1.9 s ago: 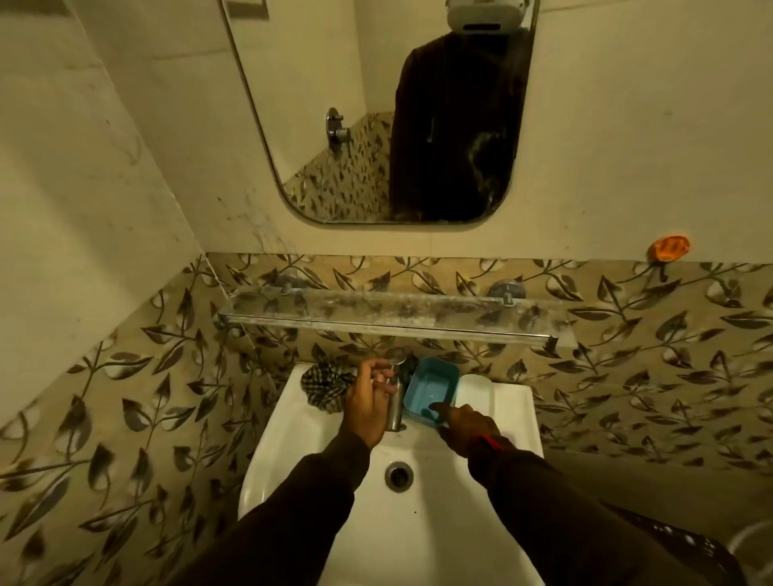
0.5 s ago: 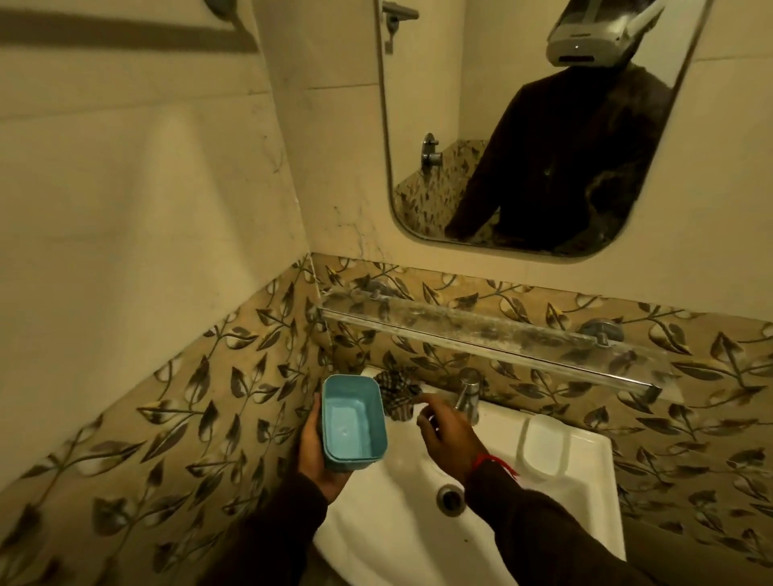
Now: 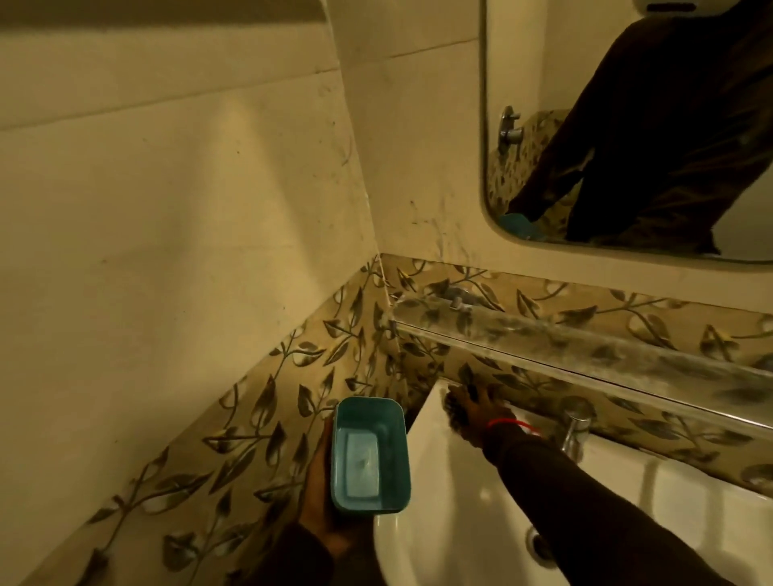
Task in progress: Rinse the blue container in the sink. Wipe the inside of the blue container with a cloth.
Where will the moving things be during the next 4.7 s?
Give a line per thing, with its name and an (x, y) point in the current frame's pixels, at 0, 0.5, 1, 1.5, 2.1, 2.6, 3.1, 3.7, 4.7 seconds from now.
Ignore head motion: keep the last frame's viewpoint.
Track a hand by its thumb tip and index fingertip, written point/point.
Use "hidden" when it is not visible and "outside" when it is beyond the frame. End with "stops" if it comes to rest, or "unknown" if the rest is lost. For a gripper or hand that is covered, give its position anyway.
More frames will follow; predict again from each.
blue plastic container: (370, 455) (380, 403) (489, 391) (613, 408) (679, 404) (720, 421) (750, 423) (724, 409) (755, 388)
checkered cloth: (459, 407) (442, 396) (533, 374) (613, 448) (666, 449) (726, 401) (758, 386) (728, 478) outside
left hand: (382, 422)/(413, 424) (350, 390)/(370, 390) (449, 349)/(508, 356) (560, 366)/(635, 377) (622, 362)/(721, 380) (669, 358)/outside (706, 364)/outside (666, 341)/(767, 372) (696, 323)/outside
right hand: (455, 426)/(454, 384) (440, 415)/(441, 389) (524, 380)/(531, 332) (613, 455)/(583, 427) (687, 466)/(649, 437) (752, 391)/(732, 335) (764, 386)/(745, 326) (727, 484)/(670, 447) outside/(763, 426)

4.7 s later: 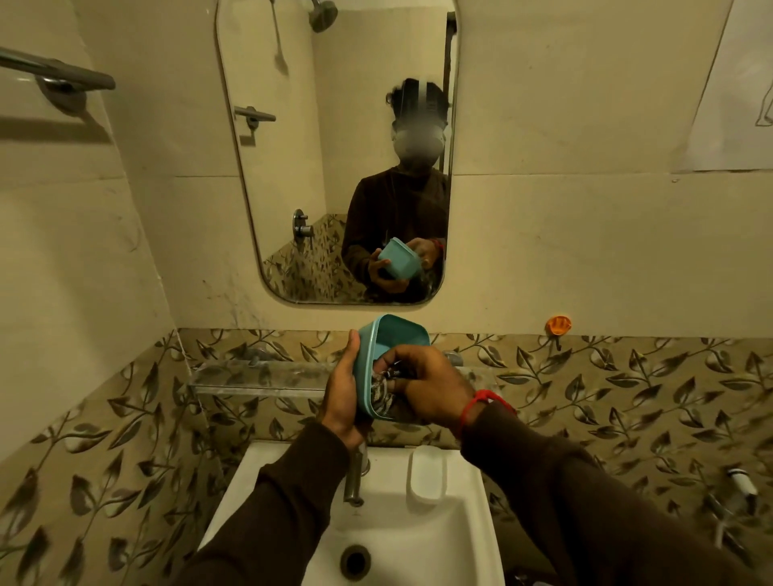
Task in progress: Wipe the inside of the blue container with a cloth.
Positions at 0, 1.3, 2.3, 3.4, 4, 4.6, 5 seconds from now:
blue plastic container: (389, 362) (377, 359) (397, 389) (398, 396) (391, 390) (403, 400) (408, 414)
checkered cloth: (389, 393) (446, 401) (429, 442) (405, 380) (389, 413) (412, 366) (415, 392)
left hand: (356, 333)/(399, 343) (340, 323)/(375, 335) (366, 353)/(404, 366) (377, 366)/(414, 366) (364, 370)/(407, 374) (384, 362)/(422, 373) (387, 372)/(422, 384)
right hand: (390, 383)/(374, 373) (443, 405)/(440, 390) (409, 443)/(389, 415) (395, 346)/(393, 330) (396, 413)/(361, 396) (413, 363)/(385, 342) (416, 414)/(408, 372)

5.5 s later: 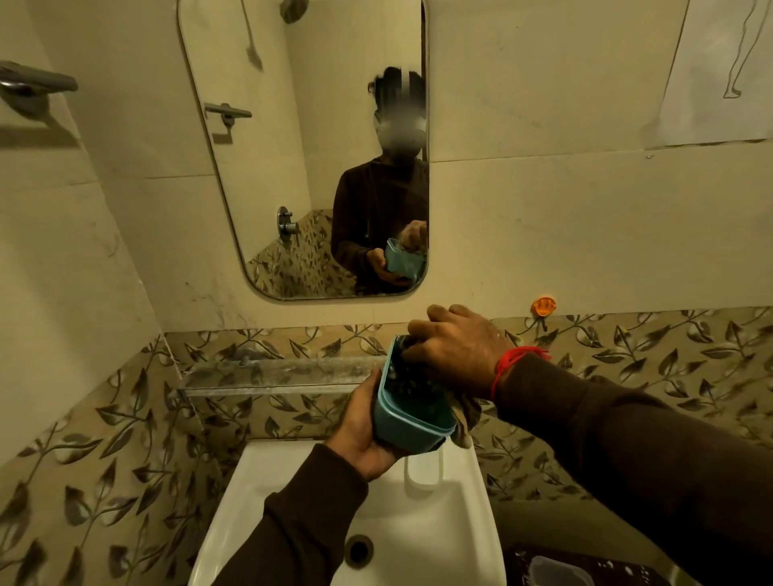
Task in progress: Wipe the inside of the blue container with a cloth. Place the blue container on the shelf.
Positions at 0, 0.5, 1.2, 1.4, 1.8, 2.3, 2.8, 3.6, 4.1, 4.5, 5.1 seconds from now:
blue plastic container: (412, 404) (395, 367) (367, 357) (368, 363) (369, 366) (370, 368) (362, 374) (299, 352) (269, 352) (268, 359) (272, 359)
checkered cloth: (423, 384) (422, 411) (385, 377) (380, 379) (378, 396) (383, 401) (374, 441) (353, 439) (326, 428) (318, 436) (394, 440)
left hand: (389, 366)/(424, 381) (357, 337)/(388, 339) (340, 334)/(385, 330) (340, 342)/(379, 336) (335, 346)/(376, 338) (332, 348)/(361, 338) (322, 354)/(362, 347) (261, 348)/(256, 350) (238, 355)/(238, 349) (239, 369)/(238, 360) (332, 412)/(341, 413)
right hand: (421, 376)/(397, 352) (395, 402)/(393, 378) (380, 323)/(362, 320) (364, 325)/(353, 319) (371, 379)/(346, 327) (372, 393)/(384, 365) (354, 388)/(364, 412) (327, 392)/(332, 349) (291, 376)/(302, 342) (290, 385)/(297, 353) (388, 376)/(384, 387)

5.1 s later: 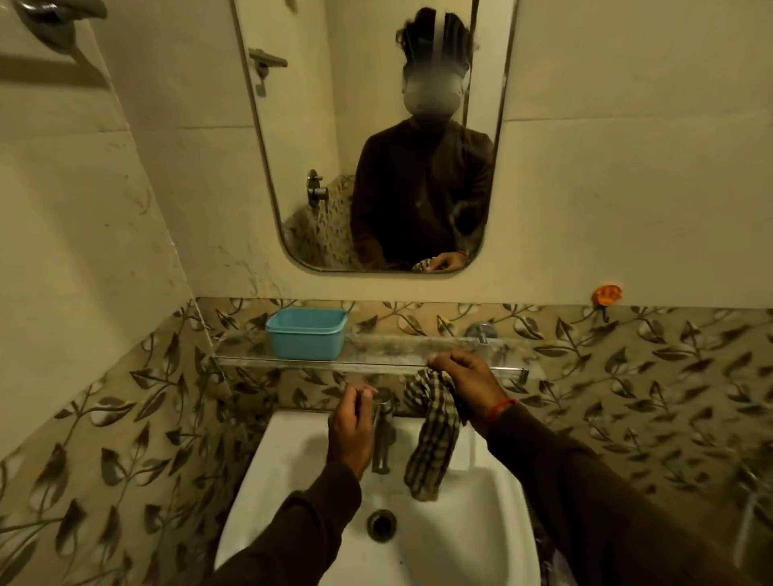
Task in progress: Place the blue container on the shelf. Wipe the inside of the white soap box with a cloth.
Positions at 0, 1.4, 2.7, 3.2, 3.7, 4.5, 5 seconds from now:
checkered cloth: (434, 428) (460, 438) (443, 415) (425, 444) (449, 409) (430, 411) (429, 404)
white soap box: hidden hidden (448, 445) (451, 409) (450, 406) (435, 407) (437, 417)
left hand: (364, 391)/(374, 393) (425, 444)/(454, 441) (431, 410)/(454, 405) (407, 407)/(449, 413) (427, 378)/(441, 361) (408, 381)/(445, 378) (422, 380)/(448, 376)
right hand: (429, 359)/(424, 370) (465, 409)/(469, 396) (441, 405)/(441, 378) (430, 437)/(414, 417) (452, 398)/(455, 368) (428, 396)/(435, 374) (443, 390)/(425, 365)

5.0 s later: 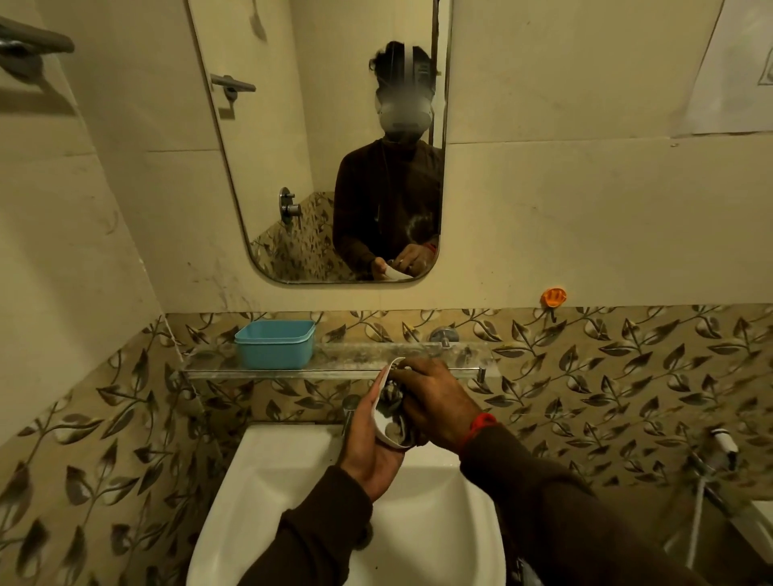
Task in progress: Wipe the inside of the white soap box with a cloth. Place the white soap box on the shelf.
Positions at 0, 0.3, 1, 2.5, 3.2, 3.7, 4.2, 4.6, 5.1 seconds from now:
checkered cloth: (394, 404) (395, 447) (407, 414) (395, 378) (399, 362) (389, 405) (419, 379) (411, 416) (406, 381)
white soap box: (391, 408) (401, 397) (396, 402) (395, 402) (398, 384) (393, 378) (378, 365) (361, 368) (382, 353)
left hand: (387, 382)/(413, 378) (389, 388)/(421, 391) (384, 383)/(400, 363) (375, 374)/(395, 359) (380, 351)/(400, 338) (374, 369)/(379, 339) (355, 352)/(358, 325) (361, 371)/(331, 349) (352, 362)/(344, 349)
right hand: (406, 390)/(390, 368) (398, 430)/(375, 422) (412, 399)/(410, 380) (400, 369)/(397, 356) (407, 356)/(400, 337) (387, 409)/(381, 382) (422, 364)/(397, 332) (399, 377)/(393, 363) (399, 360)/(393, 361)

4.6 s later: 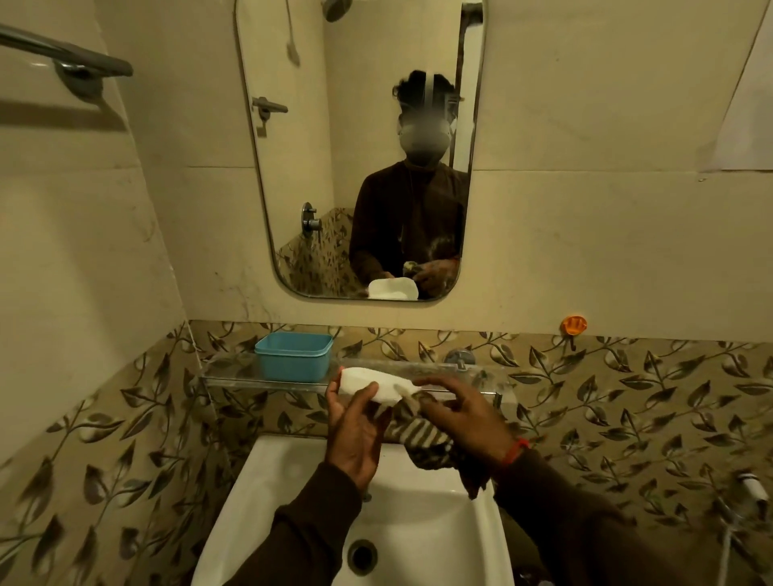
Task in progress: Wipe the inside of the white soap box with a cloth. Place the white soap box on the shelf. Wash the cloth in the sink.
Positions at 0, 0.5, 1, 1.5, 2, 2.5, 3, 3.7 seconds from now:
checkered cloth: (429, 440) (422, 403) (431, 403) (432, 446) (405, 476) (420, 466) (417, 446) (279, 432)
white soap box: (378, 387) (397, 372) stops
left hand: (379, 390)/(349, 365) (369, 380)/(362, 366) (304, 383)/(290, 363) (324, 404)/(310, 391) (408, 475)/(404, 450) (418, 475)/(407, 445) (416, 450)/(407, 431) (278, 438)/(268, 420)
right hand: (418, 398)/(413, 385) (416, 381)/(410, 381) (420, 384)/(416, 363) (427, 414)/(428, 418) (405, 475)/(403, 437) (426, 473)/(432, 455) (429, 457)/(423, 439) (290, 434)/(290, 425)

